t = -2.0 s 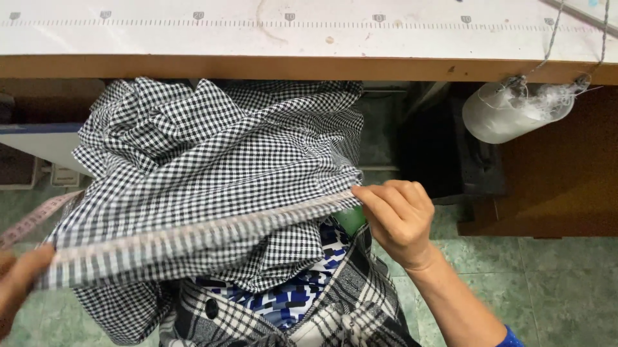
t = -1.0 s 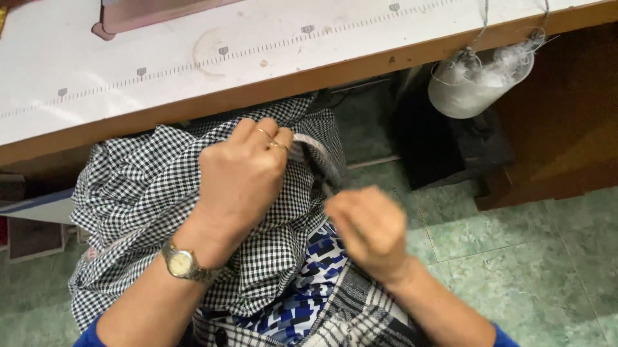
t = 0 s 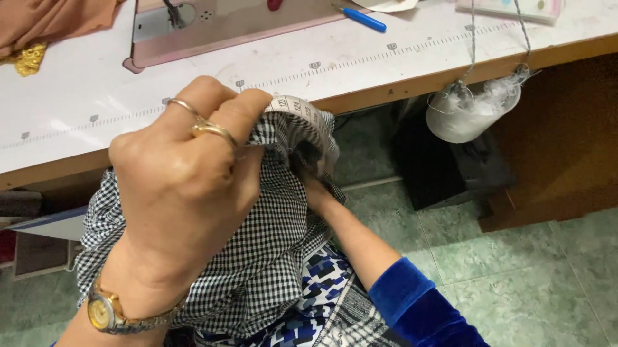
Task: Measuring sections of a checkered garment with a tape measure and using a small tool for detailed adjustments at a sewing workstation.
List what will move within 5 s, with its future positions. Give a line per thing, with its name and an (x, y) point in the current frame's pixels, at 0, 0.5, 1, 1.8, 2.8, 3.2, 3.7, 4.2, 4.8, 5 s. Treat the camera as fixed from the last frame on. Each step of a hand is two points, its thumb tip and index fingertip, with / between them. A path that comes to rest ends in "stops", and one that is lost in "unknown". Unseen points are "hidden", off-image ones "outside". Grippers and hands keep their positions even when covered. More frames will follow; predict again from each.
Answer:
black and white checkered garment: (241, 236) (204, 210) (180, 253) (182, 251) (179, 253) (192, 248) (194, 248) (187, 248) (186, 243) (193, 242)
pink and yellow tape measure: (296, 108) (204, 135) (150, 269) (172, 277) (171, 274) (170, 272) (166, 279) (156, 265) (164, 264) (180, 254)
left hand: (228, 130)/(264, 96) (63, 128)/(70, 69) (23, 302)/(19, 285) (53, 303)/(63, 284) (54, 301)/(66, 280) (49, 298)/(63, 277) (49, 298)/(61, 279) (24, 305)/(33, 281) (14, 320)/(28, 279) (42, 311)/(61, 275)
right hand: (308, 162)/(306, 157) (328, 178)/(315, 150) (296, 242)/(294, 227) (289, 173)/(294, 186) (270, 181)/(279, 184) (253, 302)/(248, 277) (272, 275)/(277, 273) (284, 240)/(282, 241) (305, 236)/(307, 238) (307, 225)/(310, 227)

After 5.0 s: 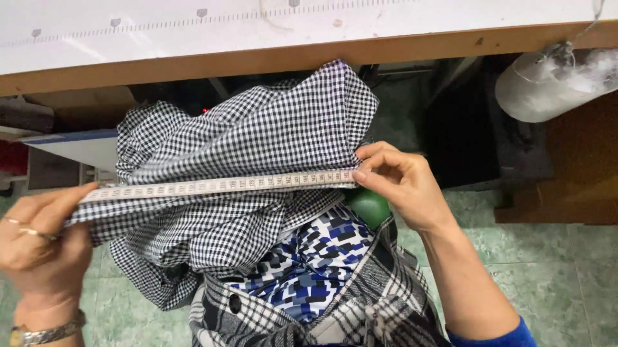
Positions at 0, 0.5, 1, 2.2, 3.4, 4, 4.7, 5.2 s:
black and white checkered garment: (232, 173) (225, 177) (222, 182) (229, 173) (243, 165) stops
pink and yellow tape measure: (217, 184) (203, 202) (206, 195) (201, 176) (216, 171) (217, 169) (214, 168) (212, 175)
left hand: (73, 218)/(92, 184) (66, 199)/(94, 185) (75, 193)/(93, 170) (73, 199)/(89, 170) (84, 185)/(105, 157) (84, 177)/(101, 156) (83, 185)/(103, 157) (62, 191)/(91, 161)
right hand: (356, 176)/(359, 179) (336, 163)/(344, 168) (335, 166)/(346, 165) (319, 186)/(313, 183) (339, 180)/(346, 177) (341, 180)/(342, 178) (340, 179)/(344, 180) (342, 178)/(349, 178)

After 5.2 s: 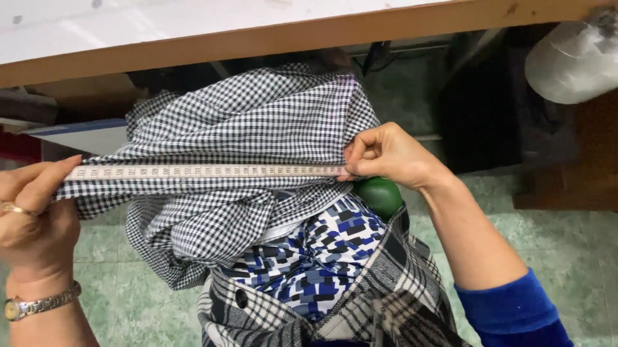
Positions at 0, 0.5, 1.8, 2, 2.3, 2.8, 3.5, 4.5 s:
pink and yellow tape measure: (205, 172) (216, 189) (227, 181) (227, 181) (222, 182) (221, 183) (227, 179) (222, 177)
left hand: (49, 192)/(76, 159) (32, 189)/(54, 193) (97, 187)/(108, 175) (87, 185)/(109, 176) (84, 190)/(105, 177) (76, 189)/(103, 178) (86, 184)/(106, 172) (90, 181)/(104, 168)
right hand: (346, 172)/(354, 173) (360, 172)/(364, 175) (353, 174)/(358, 161) (355, 174)/(363, 170) (352, 175)/(343, 176) (350, 175)/(331, 146) (350, 174)/(331, 145) (348, 177)/(345, 161)

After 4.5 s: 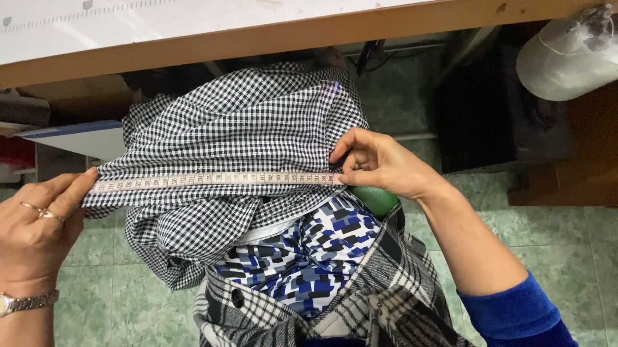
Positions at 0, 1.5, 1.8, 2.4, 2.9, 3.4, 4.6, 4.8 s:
pink and yellow tape measure: (214, 178) (217, 179) (222, 183) (218, 182) (213, 191) (217, 189) (212, 190) (211, 191)
left hand: (81, 184)/(95, 171) (76, 191)/(92, 174) (75, 198)/(96, 181) (69, 195)/(95, 181) (61, 196)/(90, 179) (70, 197)/(92, 178) stops
right hand: (339, 177)/(336, 161) (342, 166)/(348, 170) (353, 179)/(361, 177) (349, 174)/(346, 181) (328, 160)/(340, 176) (338, 168)/(335, 164) (334, 196)/(341, 189) (333, 202)/(336, 187)

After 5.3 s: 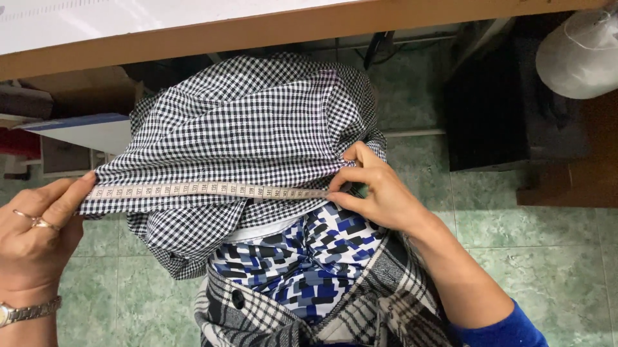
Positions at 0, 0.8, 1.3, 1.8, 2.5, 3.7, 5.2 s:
black and white checkered garment: (238, 159) (240, 158) (239, 158) (244, 159) (242, 166) (245, 188) hidden
pink and yellow tape measure: (212, 188) (216, 183) (215, 183) (214, 181) (334, 193) (348, 173) (151, 206)
left hand: (71, 189)/(92, 174) (73, 190)/(93, 174) (65, 185)/(94, 175) (63, 190)/(86, 173) (253, 206)/(257, 203) (182, 236)/(177, 229) (114, 220)/(105, 209)
right hand: (328, 197)/(332, 197) (348, 171)/(356, 175) (347, 172)/(353, 160) (345, 173)/(348, 171) (439, 162)/(446, 146) (554, 104)/(548, 98) unknown

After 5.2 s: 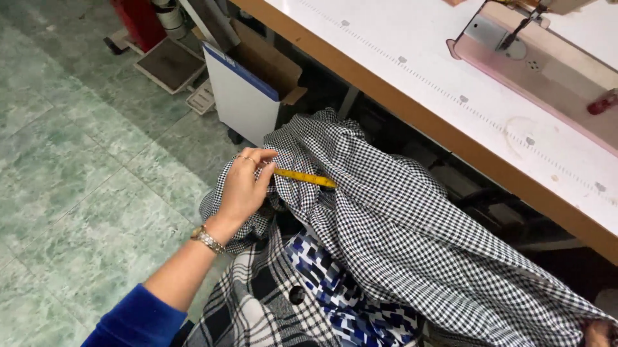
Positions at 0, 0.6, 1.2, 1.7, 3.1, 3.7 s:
black and white checkered garment: hidden hidden hidden (411, 216) (411, 216) (378, 204)
pink and yellow tape measure: (304, 177) (334, 175) (370, 174) (418, 279) outside hidden
left hand: (274, 165)/(277, 155) (317, 154)/(320, 148) (346, 180)/(355, 166) (423, 210)/(448, 214) (322, 163)/(346, 128) (305, 137)/(313, 128)

